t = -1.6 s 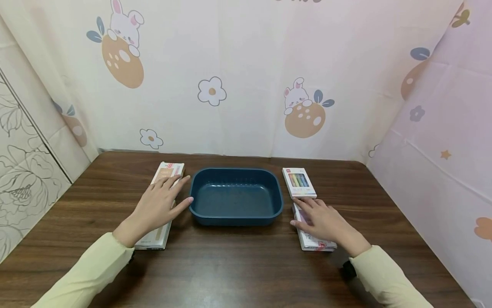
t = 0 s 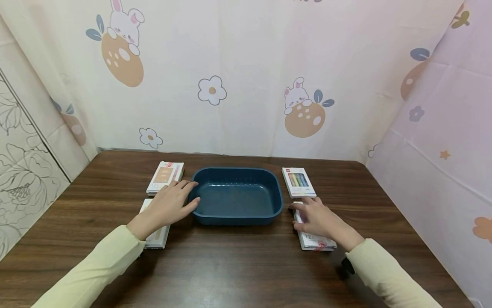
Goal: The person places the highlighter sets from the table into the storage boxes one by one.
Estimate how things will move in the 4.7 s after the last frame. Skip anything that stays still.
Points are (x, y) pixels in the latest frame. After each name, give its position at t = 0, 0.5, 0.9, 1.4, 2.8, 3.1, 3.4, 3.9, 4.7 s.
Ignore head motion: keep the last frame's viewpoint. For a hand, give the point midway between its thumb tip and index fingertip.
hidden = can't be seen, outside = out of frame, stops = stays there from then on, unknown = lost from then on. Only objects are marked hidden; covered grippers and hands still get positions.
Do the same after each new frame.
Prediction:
purple highlighter box: (314, 226) (314, 213) (308, 201) (285, 190) (258, 196) stops
right hand: (300, 216) (300, 201) (294, 190) (271, 182) (244, 189) (245, 192) (245, 194) (243, 193) (247, 188)

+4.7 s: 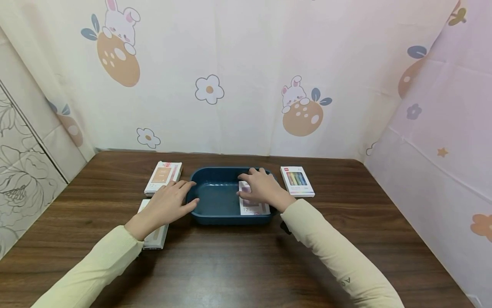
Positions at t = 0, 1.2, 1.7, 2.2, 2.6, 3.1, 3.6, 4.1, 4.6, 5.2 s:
right hand: (245, 187) (280, 170) (293, 174) (298, 177) (295, 179) (295, 179) (295, 178) (298, 176) (300, 170) (292, 170)

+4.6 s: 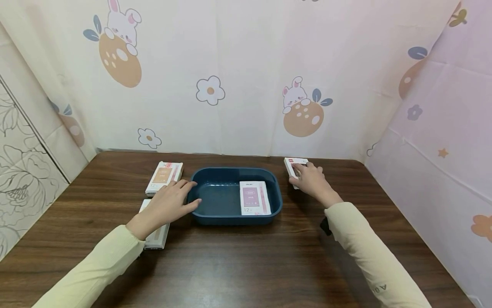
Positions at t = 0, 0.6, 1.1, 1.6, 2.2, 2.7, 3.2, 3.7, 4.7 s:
multicolor highlighter box: (301, 173) (295, 173) (282, 176) (270, 181) (259, 186) (256, 190) (256, 194) stops
right hand: (301, 171) (293, 170) (280, 175) (269, 183) (257, 188) (253, 190) (253, 193) (252, 199) (257, 187)

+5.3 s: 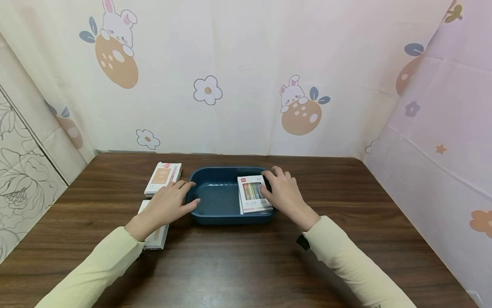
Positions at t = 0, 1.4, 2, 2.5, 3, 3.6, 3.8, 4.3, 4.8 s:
left hand: (203, 193) (204, 192) (187, 191) (178, 208) (180, 209) (180, 210) (179, 211) (179, 210) (178, 202)
right hand: (268, 181) (277, 187) stops

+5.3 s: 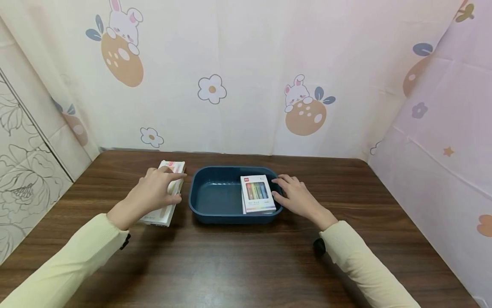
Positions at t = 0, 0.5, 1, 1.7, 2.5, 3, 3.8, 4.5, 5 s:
yellow highlighter box: (161, 200) (183, 191) (203, 183) (215, 189) (215, 196) stops
left hand: (189, 186) (210, 179) (230, 170) (241, 174) (240, 185) (242, 188) (241, 188) (229, 177) (209, 166)

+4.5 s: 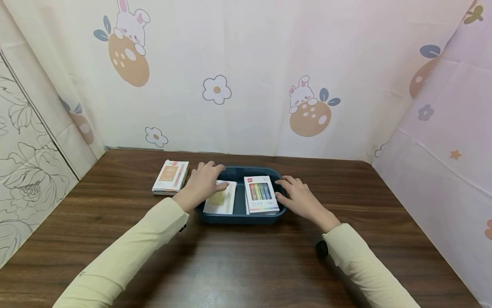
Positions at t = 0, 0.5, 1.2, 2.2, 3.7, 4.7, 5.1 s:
orange highlighter box: (171, 176) (171, 176) (171, 176) (171, 178) (172, 172) (192, 166) (205, 173)
left hand: (233, 177) (213, 166) (192, 168) (188, 175) (188, 169) (210, 163) (223, 171)

